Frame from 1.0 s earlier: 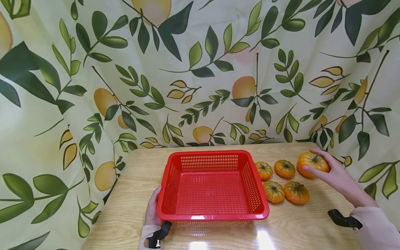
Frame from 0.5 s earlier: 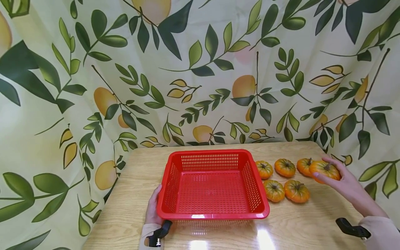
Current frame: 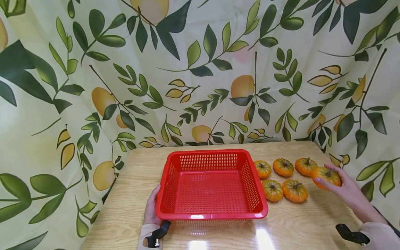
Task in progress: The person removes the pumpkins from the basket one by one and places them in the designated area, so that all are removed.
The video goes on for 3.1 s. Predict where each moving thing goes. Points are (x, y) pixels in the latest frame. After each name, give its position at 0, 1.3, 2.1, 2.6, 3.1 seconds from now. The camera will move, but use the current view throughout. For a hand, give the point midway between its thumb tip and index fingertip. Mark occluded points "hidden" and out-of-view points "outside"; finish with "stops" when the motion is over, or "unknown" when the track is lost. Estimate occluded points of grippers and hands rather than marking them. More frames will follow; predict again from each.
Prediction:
small orange pumpkin: (326, 178) (319, 188) stops
right hand: (328, 171) (324, 181) stops

